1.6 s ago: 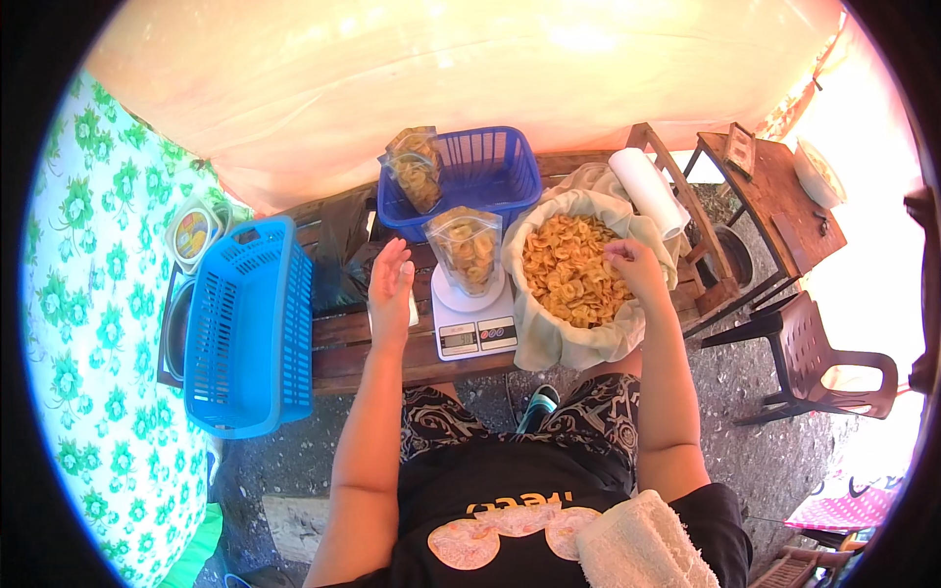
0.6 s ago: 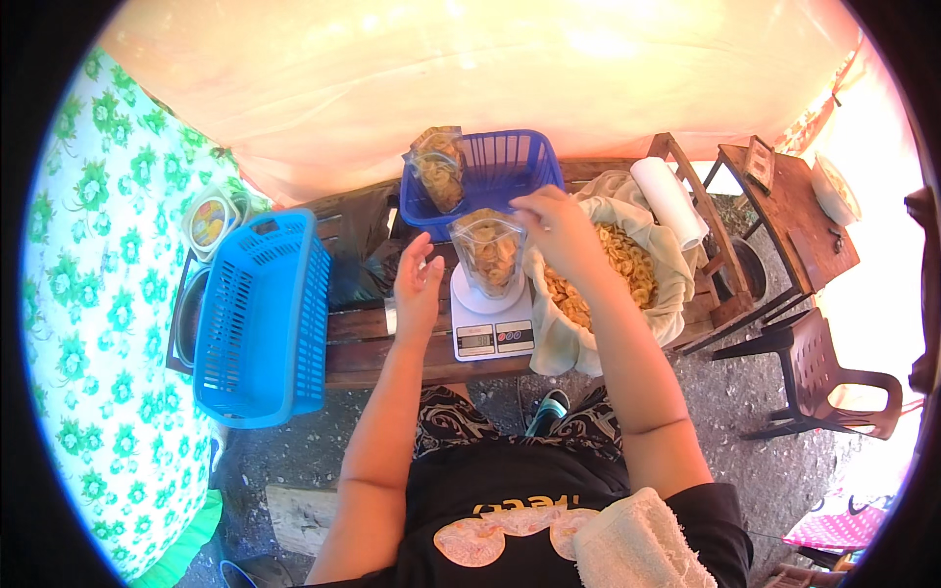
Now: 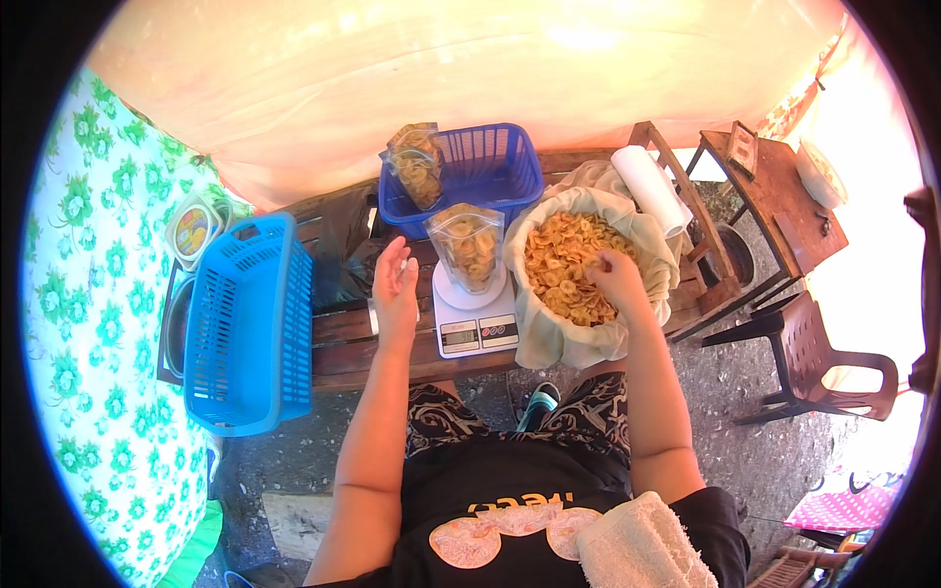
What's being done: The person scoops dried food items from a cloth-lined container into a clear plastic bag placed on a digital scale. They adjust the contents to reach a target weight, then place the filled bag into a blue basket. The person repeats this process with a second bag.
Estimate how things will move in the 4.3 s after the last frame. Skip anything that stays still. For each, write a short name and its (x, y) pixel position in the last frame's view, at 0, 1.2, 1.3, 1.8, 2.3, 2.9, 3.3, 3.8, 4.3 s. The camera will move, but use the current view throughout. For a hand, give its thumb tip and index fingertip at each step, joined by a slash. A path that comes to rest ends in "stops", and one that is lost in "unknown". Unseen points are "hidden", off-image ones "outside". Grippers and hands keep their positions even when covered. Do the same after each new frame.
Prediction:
right hand: (587, 273)/(591, 259) (585, 250)/(591, 243) (569, 231)/(574, 226) (527, 211)/(528, 199) (600, 276)/(599, 264) (589, 266)/(588, 249) (575, 309)/(568, 287) (566, 304)/(554, 291) (601, 261)/(602, 250)

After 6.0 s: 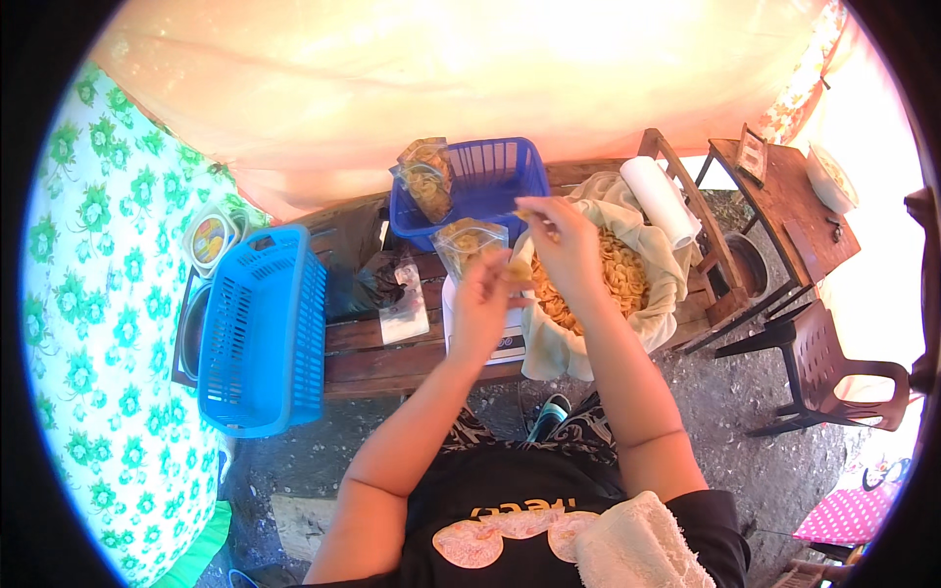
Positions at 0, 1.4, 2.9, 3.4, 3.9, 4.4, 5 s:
left hand: (508, 275)/(511, 252) (524, 295)/(534, 278) (581, 266)/(581, 266) (470, 221)/(468, 216) (455, 207)/(457, 201) (442, 224)/(446, 216) (438, 225)/(442, 215)
right hand: (533, 224)/(524, 207) (612, 267)/(614, 262) (598, 273)/(593, 263) (583, 239)/(580, 229) (473, 199)/(464, 192) (473, 207)/(458, 198) (463, 215)/(448, 206)

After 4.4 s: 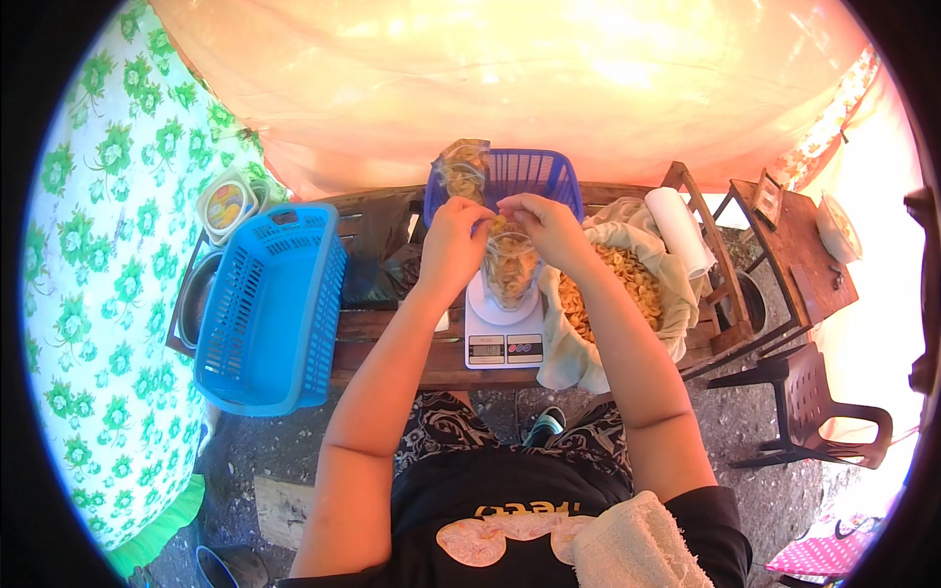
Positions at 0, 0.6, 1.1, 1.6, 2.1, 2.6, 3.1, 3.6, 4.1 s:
left hand: (485, 224)/(489, 217) (482, 225)/(486, 216) (465, 227)/(466, 215) (511, 270)/(481, 220) (517, 271)/(501, 230) (515, 275)/(498, 231) (520, 274)/(500, 232) (506, 276)/(481, 231) (498, 273)/(476, 227)
right hand: (517, 213)/(502, 202) (507, 219)/(492, 208) (563, 214)/(549, 202) (518, 237)/(521, 230) (535, 226)/(541, 224) (530, 233)/(527, 228) (527, 247)/(524, 239) (641, 227)/(652, 227) (575, 228)/(571, 223)

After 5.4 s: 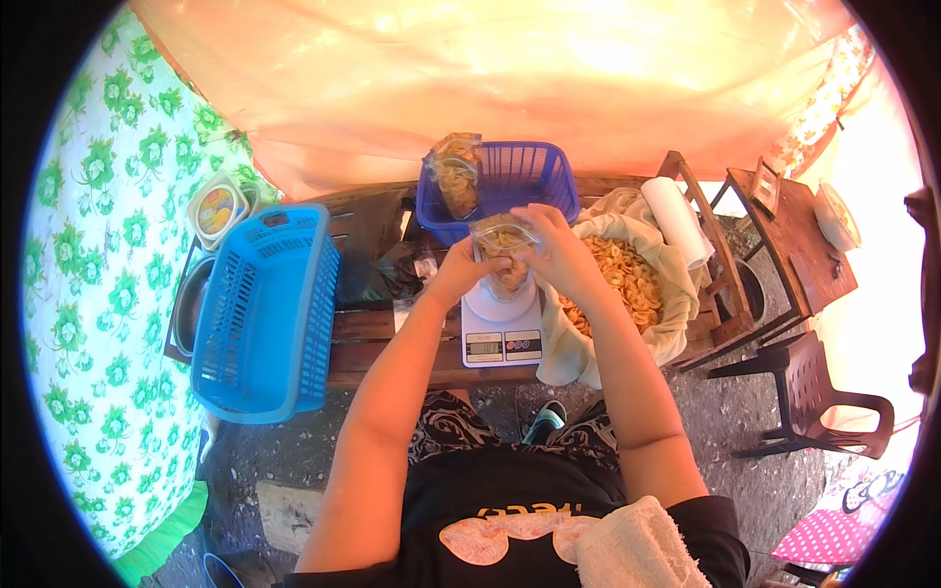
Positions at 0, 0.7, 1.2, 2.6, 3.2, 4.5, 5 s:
clear pouch filled with banana chips: (504, 256) (512, 159) (500, 166) stops
single empty foil-backed pouch: hidden hidden hidden (417, 281) (406, 253) (447, 293) (443, 300)
stack of empty silver pouches: hidden hidden hidden (350, 233) (311, 232) (427, 265) (427, 265)
left hand: (508, 262)/(504, 234) (457, 279)/(441, 240) (452, 297)/(445, 269) (361, 281)/(366, 295) (309, 265)/(315, 285) (458, 312)/(448, 318) (463, 307)/(467, 318)
right hand: (524, 253)/(521, 224) (530, 134)/(532, 132) (520, 151)/(513, 140) (444, 302)/(436, 292) (451, 272)/(441, 278) (481, 315)/(478, 306) (466, 335)/(464, 300)

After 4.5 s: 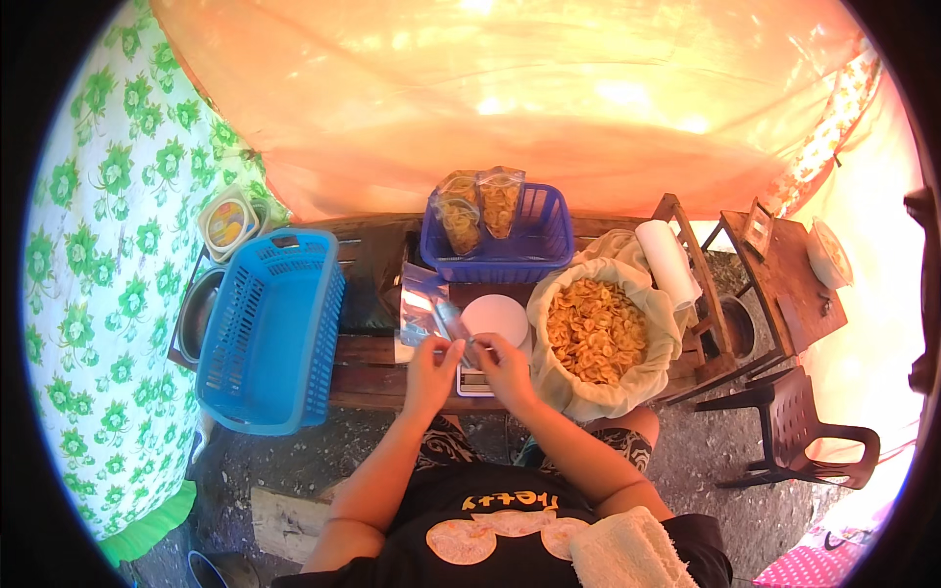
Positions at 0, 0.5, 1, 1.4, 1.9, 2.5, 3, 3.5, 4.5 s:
single empty foil-backed pouch: (445, 326) (441, 333) (447, 341) (417, 336) (420, 343) (419, 357) (450, 317) (481, 303) (480, 323)
left hand: (454, 345)/(445, 349) (460, 341)/(462, 351) (474, 335)/(479, 360) (480, 344)/(469, 372) (476, 354)/(480, 370) (473, 330)/(473, 353) (467, 327)/(465, 342) (494, 338)/(480, 348) (519, 368)/(512, 352)
right hand: (476, 349)/(473, 340) (461, 367)/(461, 335) (488, 356)/(478, 338) (481, 373)/(474, 353) (483, 374)/(470, 343) (483, 329)/(479, 326) (489, 343)/(481, 334) (503, 354)/(493, 338) (539, 323)/(531, 321)

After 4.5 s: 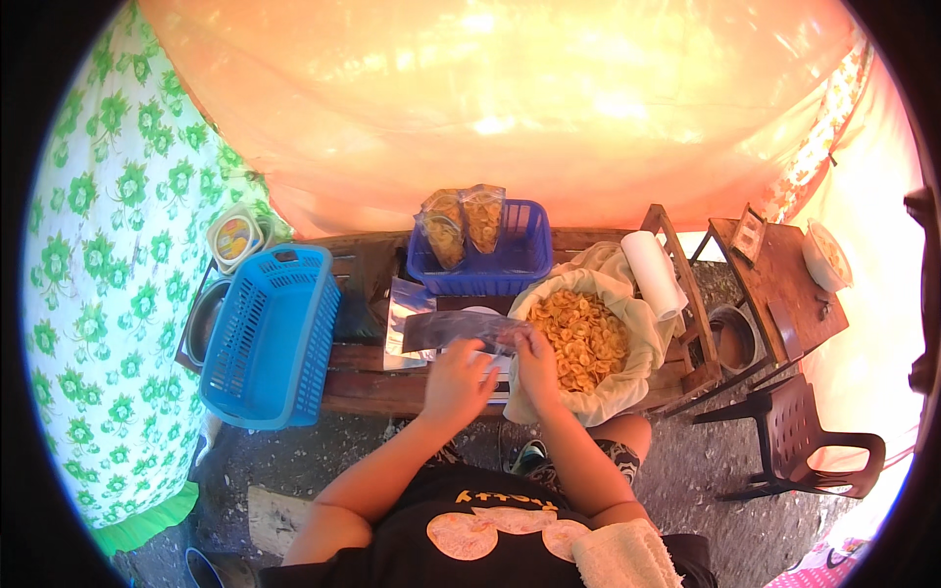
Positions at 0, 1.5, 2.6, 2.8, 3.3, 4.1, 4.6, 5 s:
single empty foil-backed pouch: (459, 332) (475, 350) (483, 333) (478, 339) (485, 350) (465, 362) (467, 364) (476, 359)
left hand: (492, 375)/(486, 359) (491, 373)/(484, 374) (439, 345)/(432, 354) (439, 345)/(436, 352) (435, 352)/(437, 363) (492, 384)/(491, 328) (506, 386)/(506, 328) (512, 383)/(513, 324)
right hand: (515, 332)/(508, 331) (495, 355)/(490, 369) (519, 333)/(538, 313) (526, 333)/(538, 321) (529, 340)/(532, 342) (571, 349)/(576, 341) (596, 333)/(601, 335) (593, 332)/(590, 323)

